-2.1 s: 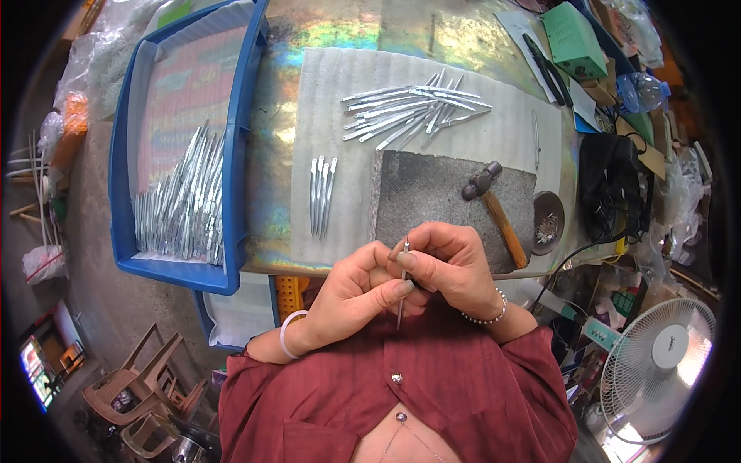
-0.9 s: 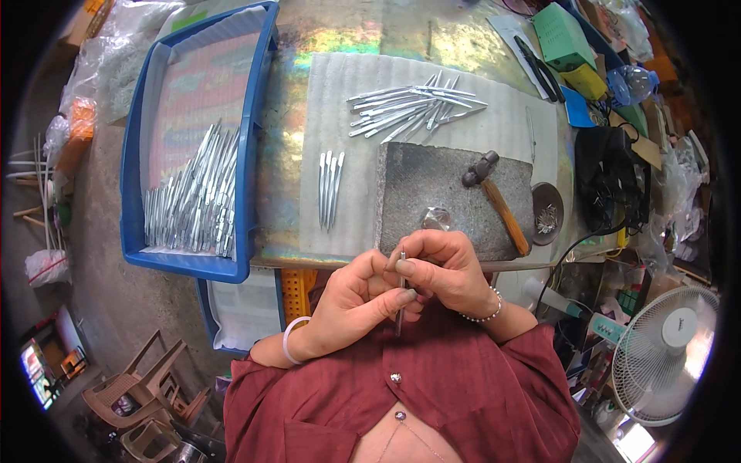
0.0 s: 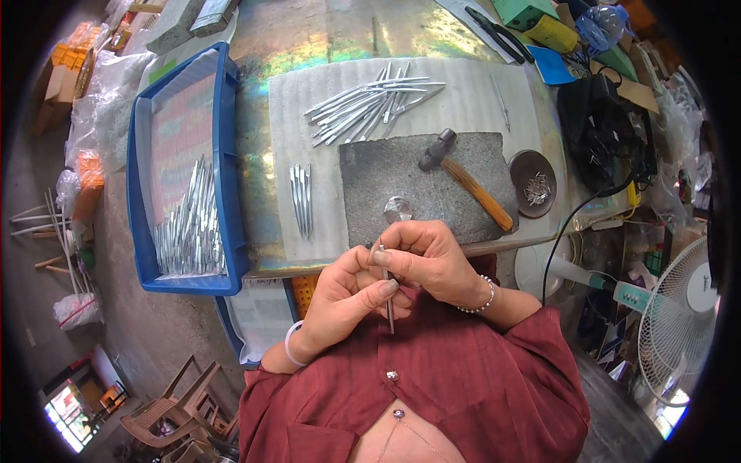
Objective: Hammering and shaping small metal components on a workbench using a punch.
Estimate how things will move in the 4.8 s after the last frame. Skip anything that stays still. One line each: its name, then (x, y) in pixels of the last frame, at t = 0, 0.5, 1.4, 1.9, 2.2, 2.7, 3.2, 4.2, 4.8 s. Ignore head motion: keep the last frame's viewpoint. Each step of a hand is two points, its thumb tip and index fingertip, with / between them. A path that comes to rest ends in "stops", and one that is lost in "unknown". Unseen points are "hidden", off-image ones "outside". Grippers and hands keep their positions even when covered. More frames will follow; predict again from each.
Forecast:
ball-peen hammer with wooden handle: (462, 175) (462, 175) (462, 175) (462, 175) (458, 174) (456, 188) (470, 186) (530, 160) (567, 162)
slim silver metal component: (388, 289) (375, 296) (312, 257) (276, 218) (293, 201) stops
slim silver metal component: hidden hidden hidden hidden hidden (339, 96) (299, 103) (355, 222) (352, 217)
left hand: (387, 287)/(389, 270) (380, 293)/(376, 280) (301, 266)/(311, 250) (275, 205)/(273, 198) (296, 191)/(285, 181) (324, 102)/(319, 94) (305, 103)/(299, 102) (359, 227)/(359, 217) (360, 222)/(361, 215)
right hand: (383, 258)/(376, 261) (371, 263)/(365, 267) (355, 247)/(348, 240) (432, 215)/(431, 195) (469, 195)/(471, 161) (464, 209)/(465, 176) (473, 194)/(479, 175) (533, 170)/(539, 169) (549, 165)/(551, 164)

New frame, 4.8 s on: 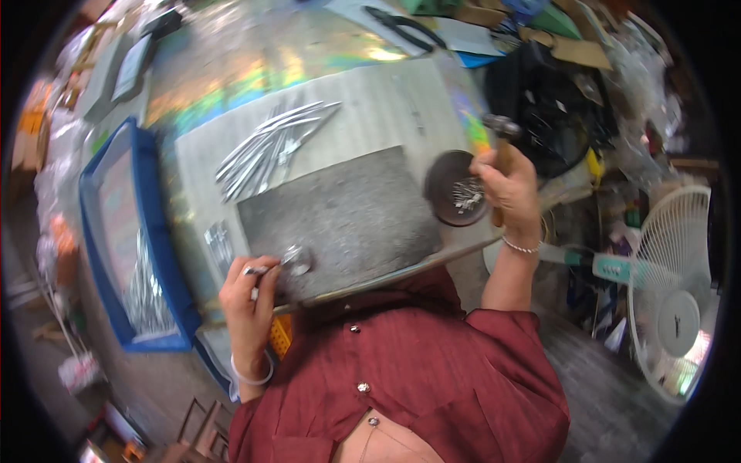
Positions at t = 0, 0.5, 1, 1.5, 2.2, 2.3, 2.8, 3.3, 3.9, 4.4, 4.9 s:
ball-peen hammer with wooden handle: (502, 159) (449, 189) (314, 269) (330, 268) (311, 256) (308, 253) (338, 246) (335, 251) (338, 250) (336, 250) (340, 242)
slim silver metal component: (266, 269) (251, 274) (263, 272) (279, 273) (237, 281) (239, 281) (263, 267) (266, 270) (265, 269) (267, 272) (277, 272)
left hand: (275, 271)/(274, 265) (281, 285)/(284, 273) (268, 282)/(280, 270) (280, 275)/(292, 269) (237, 284)/(247, 276) (244, 284)/(253, 277) (289, 267)/(294, 262) (291, 266)/(294, 262) (290, 263)/(293, 260) (292, 266)/(293, 262) (295, 266)/(295, 263)
right hand: (480, 166)/(483, 165) (424, 192)/(427, 181) (299, 289)/(305, 287) (306, 288)/(312, 276) (319, 274)/(307, 236) (317, 271)/(305, 235) (337, 264)/(329, 233) stops

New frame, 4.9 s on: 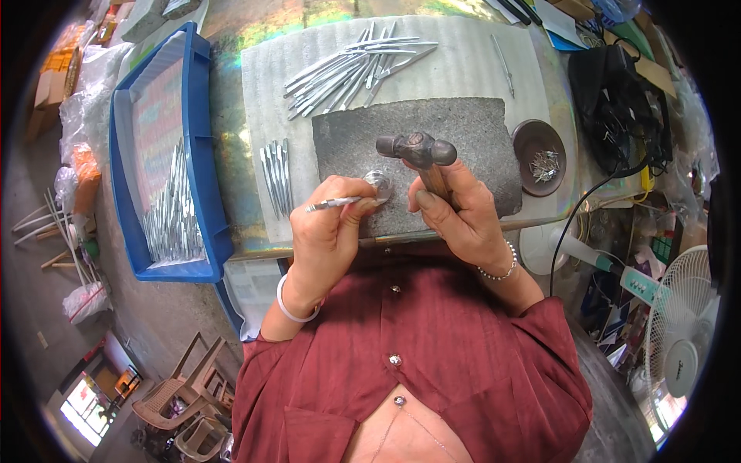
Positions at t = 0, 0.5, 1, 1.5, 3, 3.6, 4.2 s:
ball-peen hammer with wooden handle: (432, 177) (406, 260) (388, 247) (435, 278) (435, 289) (438, 163) (428, 170)
slim silver metal component: (344, 201) (383, 217) (394, 218) (391, 210) (388, 208) (292, 179) (323, 233)
thin pointed metal punch tool: (504, 65) (504, 65) (504, 65) (504, 65) (504, 65) (504, 65) (499, 49)
left hand: (367, 198)/(369, 193) (382, 226)/(383, 201) (380, 214)/(387, 200) (379, 207)/(384, 200) (374, 207)/(382, 203) (311, 181)/(332, 193) (337, 236)/(341, 220)
right hand: (420, 197)/(414, 163) (383, 268)/(380, 230) (399, 261)/(389, 235) (474, 280)/(447, 235) (476, 298)/(458, 249) (463, 190)/(454, 151) (501, 56)/(508, 44)

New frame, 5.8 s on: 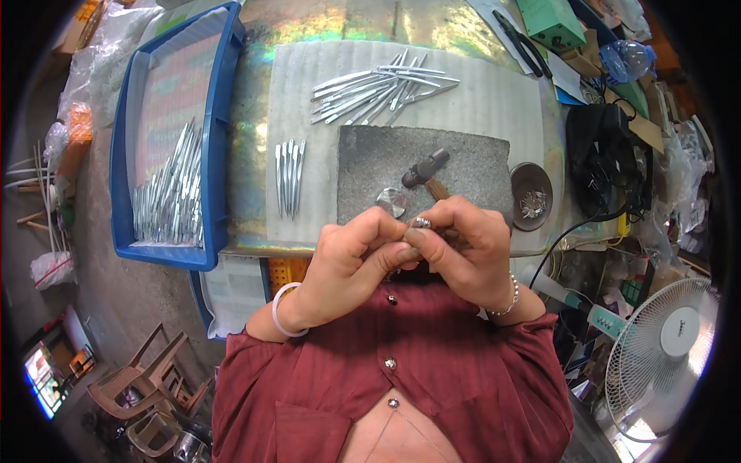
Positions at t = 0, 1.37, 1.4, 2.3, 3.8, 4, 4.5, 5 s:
slim silver metal component: (408, 230) (431, 251) (432, 251) (371, 209) (395, 270) (390, 271) (380, 277) (395, 281)
thin pointed metal punch tool: (424, 223) (437, 258) (438, 258) (512, 113) stops
left hand: (408, 246)/(402, 241) (445, 218)/(441, 222) (446, 218)/(442, 222) (342, 203)/(341, 194) (398, 273)/(396, 267) (391, 273)/(396, 261) (385, 283)/(393, 260) (399, 284)/(408, 266)
right hand: (414, 234)/(420, 228) (453, 190)/(455, 207) (454, 190)/(456, 206) (481, 157)/(474, 128) (392, 239)/(390, 240) (385, 241)/(383, 241) (377, 241)/(370, 243) (392, 244)/(389, 246)

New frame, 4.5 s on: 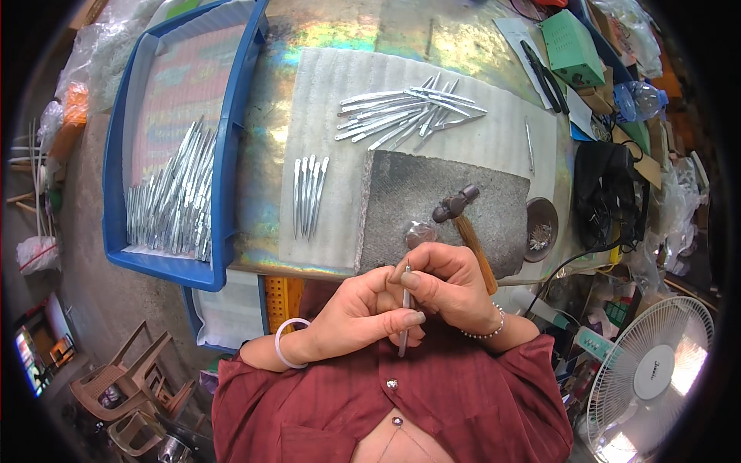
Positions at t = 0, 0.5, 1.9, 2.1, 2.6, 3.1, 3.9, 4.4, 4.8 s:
ball-peen hammer with wooden handle: (467, 231) (467, 231) (467, 231) (467, 231) (467, 230) (462, 227) (550, 223) (540, 212) (540, 224)
slim silver metal component: (405, 310) (418, 313) (292, 263) (289, 215) (308, 199) stops
slim silver metal component: hidden hidden hidden hidden hidden (364, 85) (354, 235) (364, 234) (390, 238)
left hand: (413, 318)/(420, 294) (424, 318)/(432, 299) (271, 251)/(291, 245) (296, 192)/(291, 179) (343, 137)/(337, 124) (359, 93)/(346, 87) (344, 245)/(340, 229) (372, 245)/(374, 234) (390, 248)/(391, 238)
right hand: (409, 278)/(399, 278) (422, 280)/(417, 281) (411, 294)/(406, 259) (455, 272)/(457, 248) (469, 248)/(479, 219) (465, 254)/(477, 220) (545, 229)/(550, 226) (537, 226)/(542, 226) (539, 225)/(543, 210)

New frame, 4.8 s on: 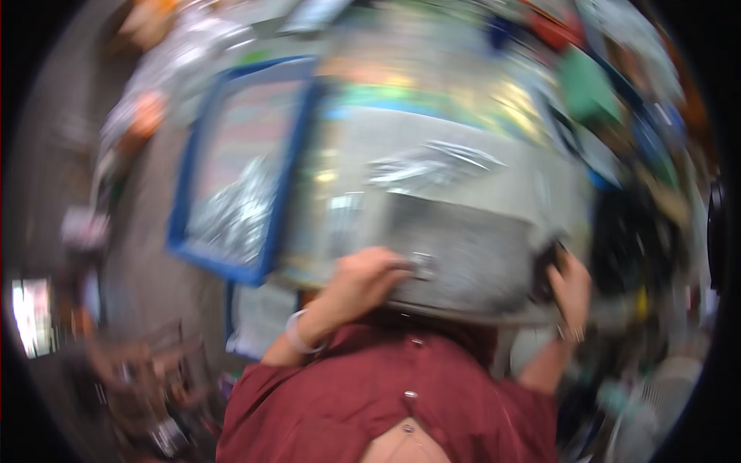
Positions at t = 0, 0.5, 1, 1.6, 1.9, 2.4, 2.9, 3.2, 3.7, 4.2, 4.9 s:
ball-peen hammer with wooden handle: (553, 266) (566, 269) (512, 278) (468, 277) (463, 283) (450, 270) (430, 261) (462, 270) (463, 266) (421, 322) (475, 332)
slim silver metal component: (401, 266) (404, 260) (395, 259) (405, 265) (391, 274) (373, 256) (370, 251) (381, 255) (398, 280) (417, 285) (427, 280)
left hand: (399, 275)/(401, 267) (410, 275)/(407, 267) (406, 277)/(415, 270) (411, 279)/(421, 280) (416, 292)/(421, 287) (382, 264)/(389, 263) (399, 268)/(402, 261) (405, 266)/(410, 264) (409, 272)/(419, 267) (429, 300)/(429, 276) (420, 278)/(423, 274)
right hand: (552, 268)/(558, 253) (573, 251)/(575, 246) (492, 295)/(493, 285) (442, 305)/(447, 295) (441, 305)/(444, 297) (430, 286)/(439, 269) (424, 280)/(438, 251) (452, 282)/(460, 260) (454, 285)/(459, 253) (409, 316)/(421, 298) (477, 352)/(478, 315)

